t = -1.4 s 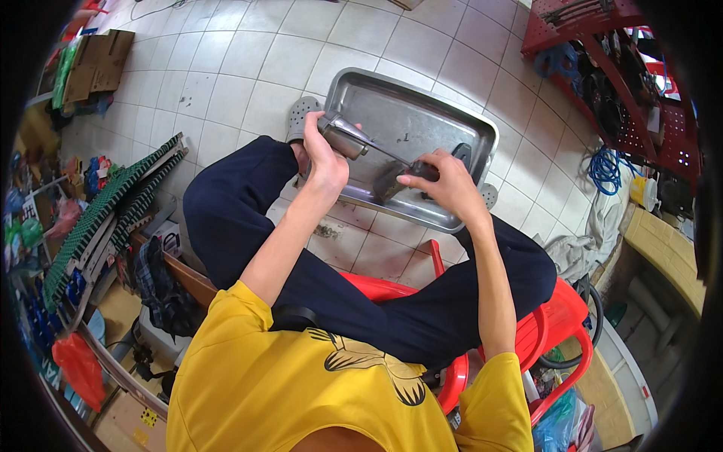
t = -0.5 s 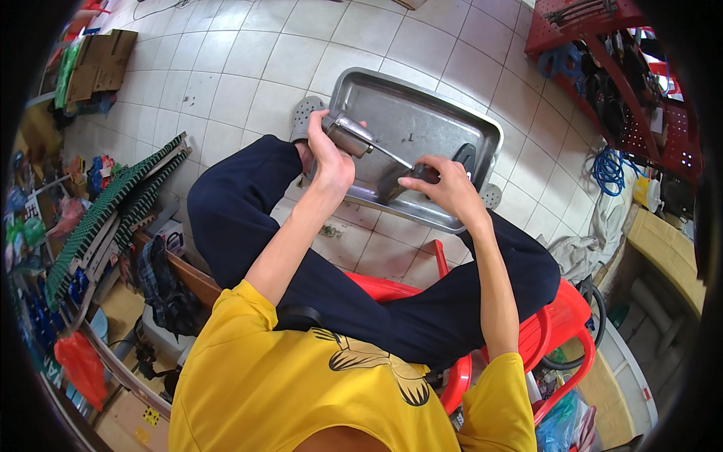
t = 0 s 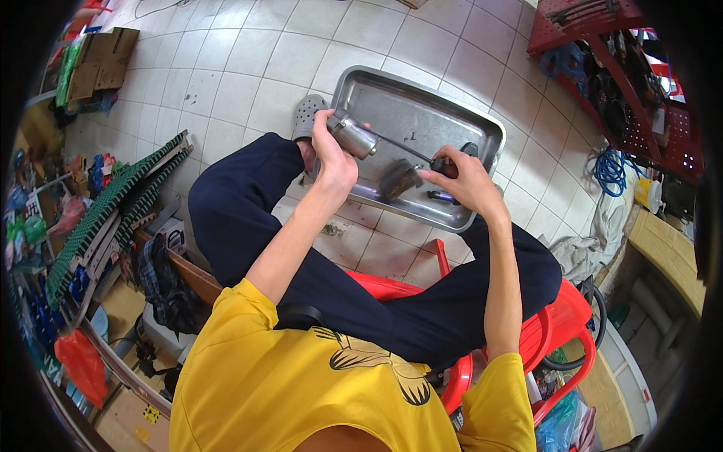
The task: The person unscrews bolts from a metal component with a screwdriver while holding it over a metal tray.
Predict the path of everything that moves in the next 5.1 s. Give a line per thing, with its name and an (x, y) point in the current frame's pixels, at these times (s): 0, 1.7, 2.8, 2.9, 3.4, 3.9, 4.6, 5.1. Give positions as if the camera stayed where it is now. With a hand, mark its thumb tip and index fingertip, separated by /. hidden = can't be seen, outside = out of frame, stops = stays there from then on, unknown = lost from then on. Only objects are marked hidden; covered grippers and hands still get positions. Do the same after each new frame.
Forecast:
silver cylindrical starter motor: (352, 136) (389, 154) (391, 152) (389, 151) (391, 152) (347, 137) stops
long screwdriver with dark handle: (425, 158) (424, 134) (426, 135) (427, 134) (426, 134) (403, 151) stops
left hand: (327, 109)/(340, 115) (395, 141)/(383, 140) (396, 138)/(382, 139) (394, 135)/(379, 137) (395, 133)/(382, 137) (318, 109)/(334, 116) stops
right hand: (421, 173)/(439, 163) (395, 167)/(416, 156) (397, 166)/(417, 155) (399, 164)/(418, 154) (397, 166)/(418, 155) (416, 161)/(417, 157) stops

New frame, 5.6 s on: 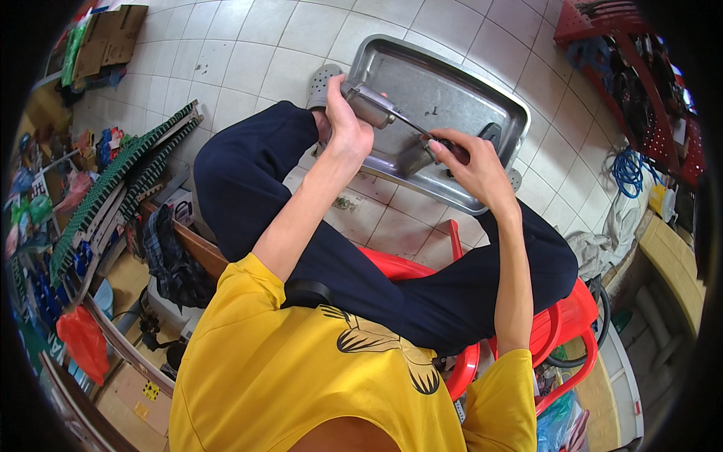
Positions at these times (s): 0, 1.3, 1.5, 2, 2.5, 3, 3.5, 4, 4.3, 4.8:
silver cylindrical starter motor: (369, 106) (370, 109) (368, 108) (357, 95) (361, 97) (368, 101) (378, 107) (383, 109) (407, 130) (414, 135)
long screwdriver with dark handle: (426, 132) (428, 131) (428, 131) (411, 139) (421, 139) (427, 134) (444, 132) (457, 115) (457, 106) (452, 109)
left hand: (339, 74)/(357, 81) (342, 75)/(360, 83) (339, 76)/(356, 83) (321, 72)/(343, 74) (330, 72)/(349, 75) (336, 73)/(354, 77) (346, 75)/(363, 82) (355, 77)/(366, 86) (392, 100)/(388, 106) (412, 114)/(400, 115)
right hand: (434, 145)/(436, 138) (437, 146)/(439, 136) (432, 149)/(440, 133) (417, 152)/(424, 141) (423, 151)/(440, 145) (430, 149)/(440, 131) (447, 150)/(454, 130) (458, 133)/(467, 121) (423, 134)/(446, 128) (419, 140)/(438, 131)

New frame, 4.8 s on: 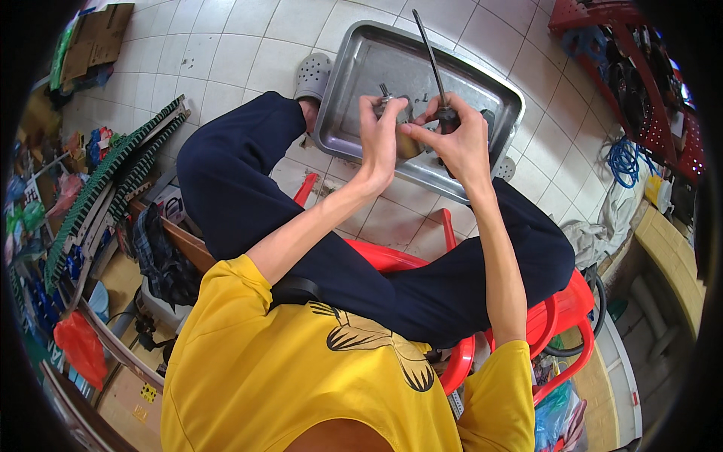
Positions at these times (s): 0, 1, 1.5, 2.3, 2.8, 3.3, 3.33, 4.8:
silver cylindrical starter motor: (402, 122) (392, 109) (391, 108) (390, 109) (381, 109) (378, 114) (378, 114) (384, 96)
long screwdriver with dark handle: (442, 95) (433, 104) (444, 99) (443, 101) (428, 105) (457, 100) (457, 99) (501, 80)
left hand: (400, 101)/(388, 102) (406, 101)/(382, 101) (403, 95)/(385, 98) (405, 95)/(385, 99) (389, 84)/(377, 93) (370, 71)/(375, 87) (373, 72)/(377, 88) (399, 105)/(360, 83)
right hand: (408, 127)/(427, 118) (413, 128)/(420, 117) (404, 129)/(428, 121) (410, 128)/(428, 122) (400, 132)/(422, 126) (437, 115)/(449, 112) (437, 116)/(449, 112) (480, 81)/(485, 74)

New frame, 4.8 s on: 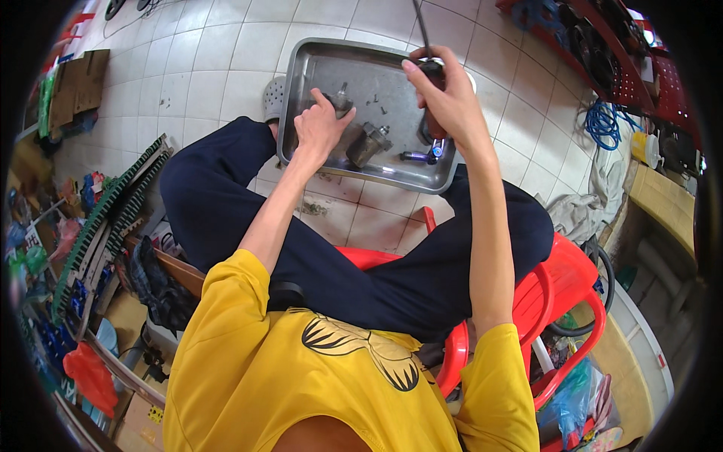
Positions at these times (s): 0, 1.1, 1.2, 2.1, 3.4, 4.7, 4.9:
grimy metal starter motor with flange: (367, 145) (376, 141) (376, 139) (381, 52) (293, 25) (279, 28) (272, 24)
long screwdriver with dark handle: (429, 62) (413, 48) (417, 44) (460, 21) (360, 71) (351, 76) (347, 73)
left hand: (354, 112)/(315, 98) (386, 155)/(369, 126) (387, 154)/(367, 126) (365, 16)/(389, 36) (257, 1)/(283, 8) (244, 16)/(257, 26) (237, 15)/(250, 23)
right hand: (407, 68)/(415, 61) (397, 57)/(400, 51) (401, 52)/(403, 46) (462, 20)/(446, 22) (368, 82)/(374, 76) (356, 90)/(367, 80) (348, 88)/(364, 75)

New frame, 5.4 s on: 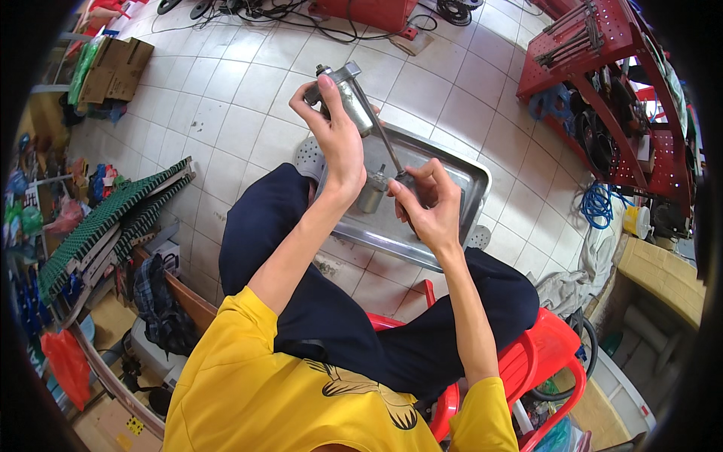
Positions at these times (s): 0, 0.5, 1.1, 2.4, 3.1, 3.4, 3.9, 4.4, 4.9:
long screwdriver with dark handle: (399, 168) (412, 161) (409, 168) (409, 162) (410, 165) (412, 168) (408, 157) (404, 162) (400, 166)
left hand: (320, 80)/(324, 85) (343, 86)/(324, 91) (373, 93)/(324, 85) (367, 87)/(322, 88) (373, 87)/(328, 87) (373, 87)/(328, 85) (364, 85)/(317, 85) (370, 85)/(323, 82) (349, 77)/(324, 80)
right hand: (390, 182)/(408, 182) (403, 170)/(422, 160) (433, 162)/(401, 189) (430, 166)/(411, 188) (434, 167)/(409, 192) (433, 169)/(410, 196) (417, 165)/(411, 179) (419, 169)/(400, 183) (415, 178)/(399, 186)

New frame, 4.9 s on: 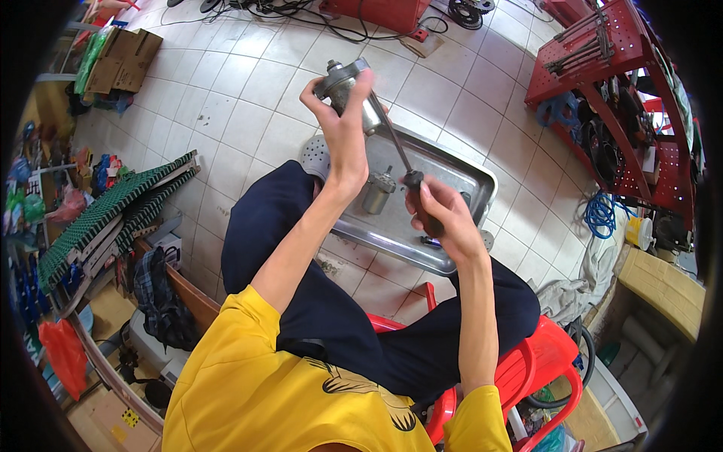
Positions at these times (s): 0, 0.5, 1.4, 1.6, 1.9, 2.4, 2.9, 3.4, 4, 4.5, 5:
grimy metal starter motor with flange: (351, 95) (352, 102) (353, 111) (347, 111) (348, 110) (350, 110) (353, 112) (353, 113) (359, 114) (350, 113) (347, 114)
long screwdriver with dark handle: (408, 168) (404, 175) (402, 179) (403, 181) (398, 182) (396, 187) (395, 187) (396, 188) (389, 193) (405, 183) (403, 180)
left hand: (360, 77)/(334, 79) (315, 84)/(337, 85) (319, 92)/(359, 89) (316, 95)/(354, 90) (317, 94)/(354, 89) (318, 92)/(356, 90) (320, 93)/(359, 91) (322, 93)/(356, 92) (327, 94)/(366, 96) (320, 96)/(358, 94) (317, 99)/(353, 92)
right hand: (423, 181)/(405, 188) (422, 181)/(397, 196) (406, 190)/(398, 193) (402, 196)/(398, 207) (410, 191)/(391, 202) (421, 189)/(388, 208) (415, 189)/(384, 197) (419, 187)/(384, 206) (401, 201)/(378, 203) (425, 186)/(401, 198) (411, 189)/(402, 202)

